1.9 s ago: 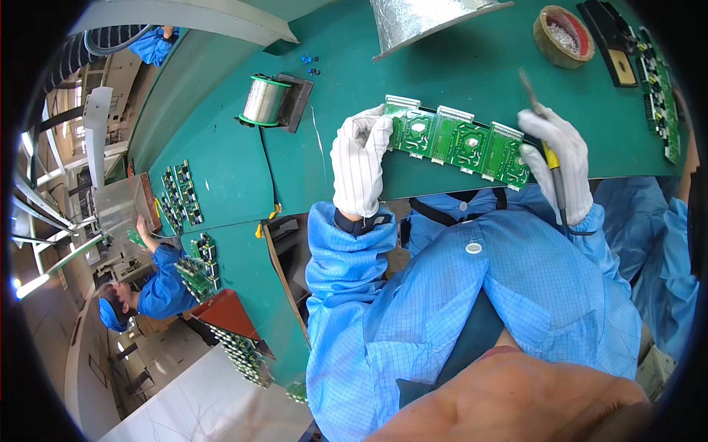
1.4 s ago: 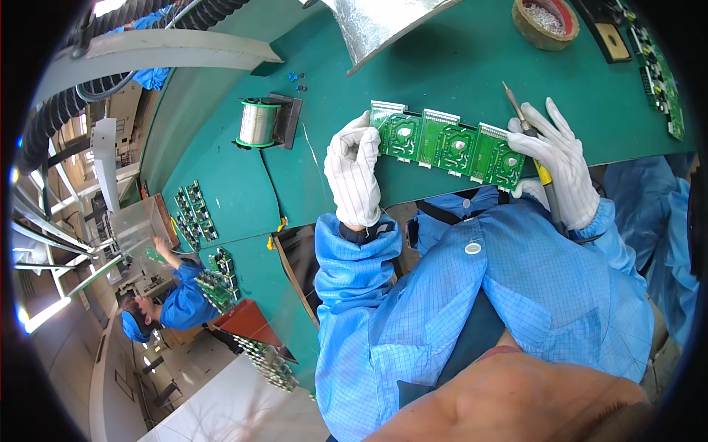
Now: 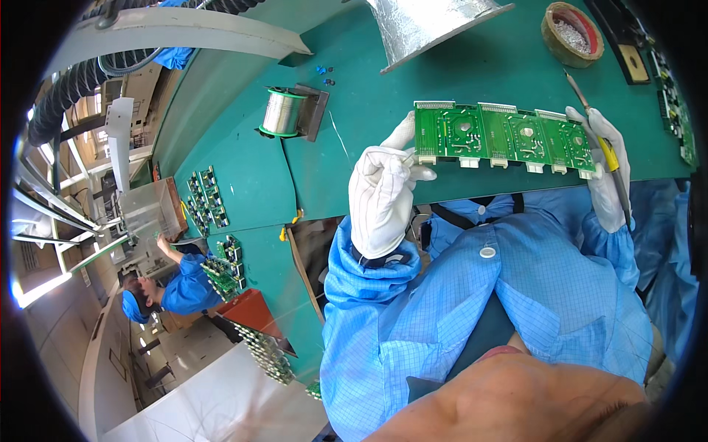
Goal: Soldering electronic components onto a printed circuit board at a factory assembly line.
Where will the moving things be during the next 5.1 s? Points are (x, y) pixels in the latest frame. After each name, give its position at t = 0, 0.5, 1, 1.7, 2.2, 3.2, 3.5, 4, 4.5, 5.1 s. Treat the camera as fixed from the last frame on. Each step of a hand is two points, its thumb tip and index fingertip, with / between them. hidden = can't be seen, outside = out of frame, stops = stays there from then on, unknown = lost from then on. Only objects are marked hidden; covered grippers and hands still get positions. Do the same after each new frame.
soldering iron with yellow and grey handle: (607, 154) (608, 152) (583, 218) (555, 88) (548, 92) (556, 93) (555, 91) (555, 94) (543, 117) (521, 135)
left hand: (389, 162)/(404, 156) (392, 163)/(405, 155) (451, 115)/(443, 116) (435, 91)/(438, 76) (438, 91)/(439, 76) (441, 83)/(446, 60) (444, 83)/(451, 60) (442, 87)/(458, 61) (441, 86)/(442, 62) (444, 85)/(448, 59)
right hand: (596, 174)/(586, 110) (599, 171)/(589, 107) (552, 225)/(565, 185) (521, 72)/(502, 60) (514, 77)/(494, 65) (519, 72)/(502, 65) (520, 72)/(503, 67) (519, 77)/(503, 72) (507, 101)/(500, 86) (496, 114)/(478, 95)

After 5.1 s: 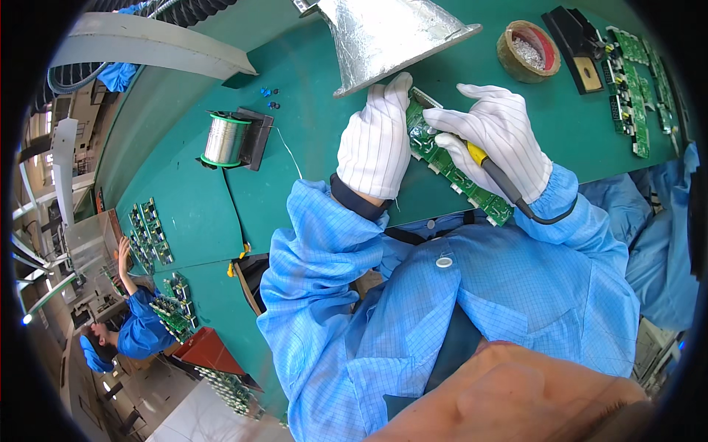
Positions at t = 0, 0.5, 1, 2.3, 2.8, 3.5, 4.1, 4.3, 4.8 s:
green three-section circuit board panel: (455, 161) (455, 159) (456, 161) (460, 159) (471, 169) stops
soldering iron with yellow and grey handle: (477, 154) (506, 153) (490, 154) (504, 196) (554, 144) (516, 133) (511, 125) (512, 122) (508, 113)
left hand: (395, 105)/(401, 79) (392, 107)/(397, 82) (402, 103)/(405, 77) (425, 164)/(441, 133) (426, 167)/(436, 137) (428, 173)/(436, 137) (428, 174)/(436, 138) (429, 173)/(439, 139) (424, 168)/(439, 139)
right hand: (450, 134)/(434, 115) (466, 138)/(459, 117) (456, 143)/(447, 120) (483, 207)/(474, 164) (530, 170)/(506, 105) (482, 125)/(469, 117) (478, 121)/(461, 110) (476, 117)/(461, 107) (471, 106)/(454, 102)

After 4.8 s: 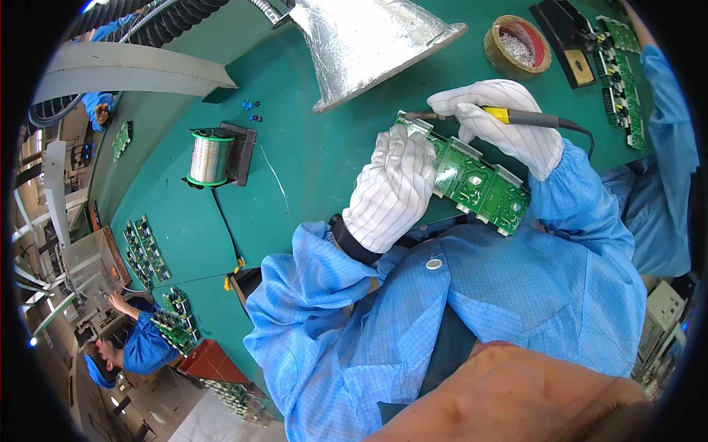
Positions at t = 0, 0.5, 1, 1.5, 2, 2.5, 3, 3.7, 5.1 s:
soldering iron with yellow and grey handle: (498, 115) (504, 115) (509, 120) (496, 104) (508, 112) (495, 110) (509, 137) (489, 158) (497, 152)
right hand: (458, 109)/(441, 105) (463, 113)/(447, 107) (470, 111)/(452, 110) (454, 99)/(437, 97) (469, 106)/(450, 106) (453, 105)/(436, 99) (467, 130)/(454, 121) (453, 151)/(435, 133) (460, 146)/(446, 129)

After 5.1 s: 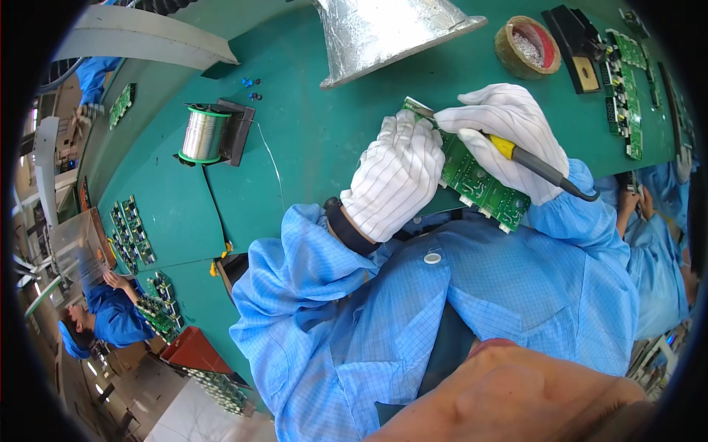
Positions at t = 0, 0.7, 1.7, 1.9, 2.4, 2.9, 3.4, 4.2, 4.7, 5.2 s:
soldering iron with yellow and grey handle: (502, 146) (507, 118) (520, 118) (519, 120) (510, 113) (499, 133) (504, 145) (579, 116) (506, 160) (574, 148)
left hand: (419, 160)/(429, 128) (419, 162)/(429, 131) (419, 161)/(430, 131) (419, 160)/(430, 130) (417, 162)/(430, 130) (425, 162)/(425, 131) (420, 162)/(431, 130) (412, 165)/(427, 133) (412, 130)/(386, 111) (417, 140)/(396, 121)
right hand: (465, 137)/(452, 120) (468, 108)/(452, 101) (480, 108)/(463, 104) (478, 106)/(461, 102) (468, 102)/(449, 96) (461, 127)/(447, 112) (466, 140)/(452, 120) (562, 91)/(556, 67) (472, 154)/(466, 112) (547, 116)/(537, 86)

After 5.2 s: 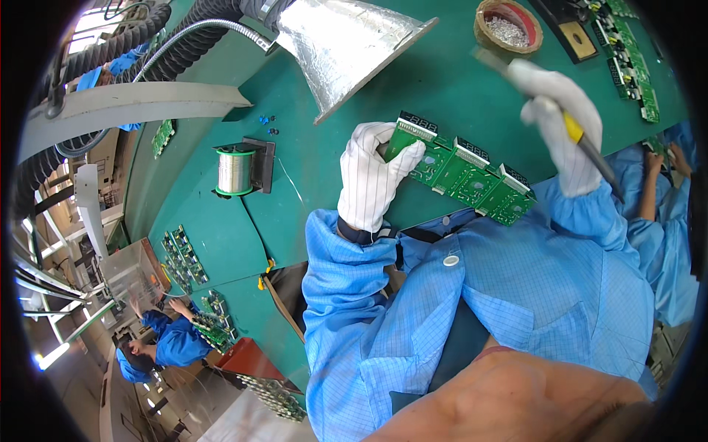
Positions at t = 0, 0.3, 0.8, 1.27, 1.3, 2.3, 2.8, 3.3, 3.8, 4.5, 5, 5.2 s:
green three-section circuit board panel: (461, 172) (462, 173) (462, 173) (462, 174) (462, 174) (449, 171) (442, 166) (441, 162) (457, 171) (453, 166) (454, 163) (457, 159)
soldering iron with yellow and grey handle: (572, 127) (518, 174) (535, 162) (569, 98) (569, 98) (569, 213) (566, 217) (567, 212) (574, 141) (567, 125) (566, 124) (574, 131)
left hand: (422, 148)/(399, 133) (420, 148)/(399, 132) (421, 149)/(400, 133) (418, 149)/(403, 135) (418, 149)/(404, 135) (391, 160)/(371, 140) (387, 169)/(361, 154) (385, 165)/(358, 149) (377, 183)/(373, 153) (347, 165)/(373, 157) (333, 164)/(377, 159) (336, 166)/(377, 156)
right hand: (535, 100)/(521, 70) (468, 167)/(456, 147) (484, 146)/(471, 126) (535, 75)/(529, 46) (534, 77)/(527, 51) (529, 204)/(544, 184) (529, 188)/(543, 185) (527, 180)/(543, 178) (540, 134)/(539, 105) (533, 118)/(528, 89) (538, 117)/(529, 88) (551, 131)/(537, 92)

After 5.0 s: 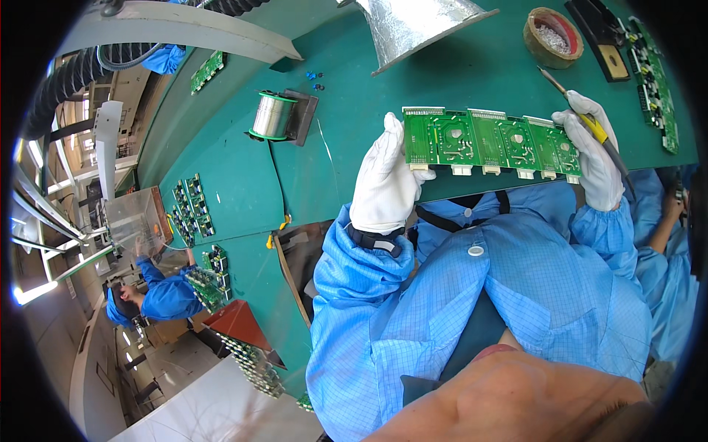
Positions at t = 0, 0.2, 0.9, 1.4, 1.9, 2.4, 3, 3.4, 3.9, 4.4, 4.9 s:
green three-section circuit board panel: (493, 143) (497, 138) (513, 127) (510, 129) (508, 132) (493, 135) (482, 135) (476, 133) (473, 134) (478, 133) (476, 124)
soldering iron with yellow and grey handle: (595, 129) (602, 135) (610, 148) (613, 148) (612, 153) (593, 181) (575, 160) (573, 148) (585, 160) (585, 148) (567, 152)
left hand: (381, 119)/(422, 125) (384, 121)/(423, 122) (395, 125)/(415, 141) (414, 136)/(423, 128) (411, 136)/(419, 129) (388, 129)/(411, 151) (416, 149)/(387, 128) (433, 163)/(406, 119) (427, 167)/(404, 135) (418, 170)/(406, 133) (437, 139)/(438, 114)
right hand: (571, 117)/(566, 93) (582, 130)/(573, 97) (583, 135)/(584, 112) (592, 136)/(588, 110) (586, 141)/(586, 117) (567, 153)/(568, 141) (553, 142)/(545, 125) (552, 132)/(549, 117) (552, 138)/(557, 121) (558, 125)/(560, 104) (538, 136)/(537, 112)

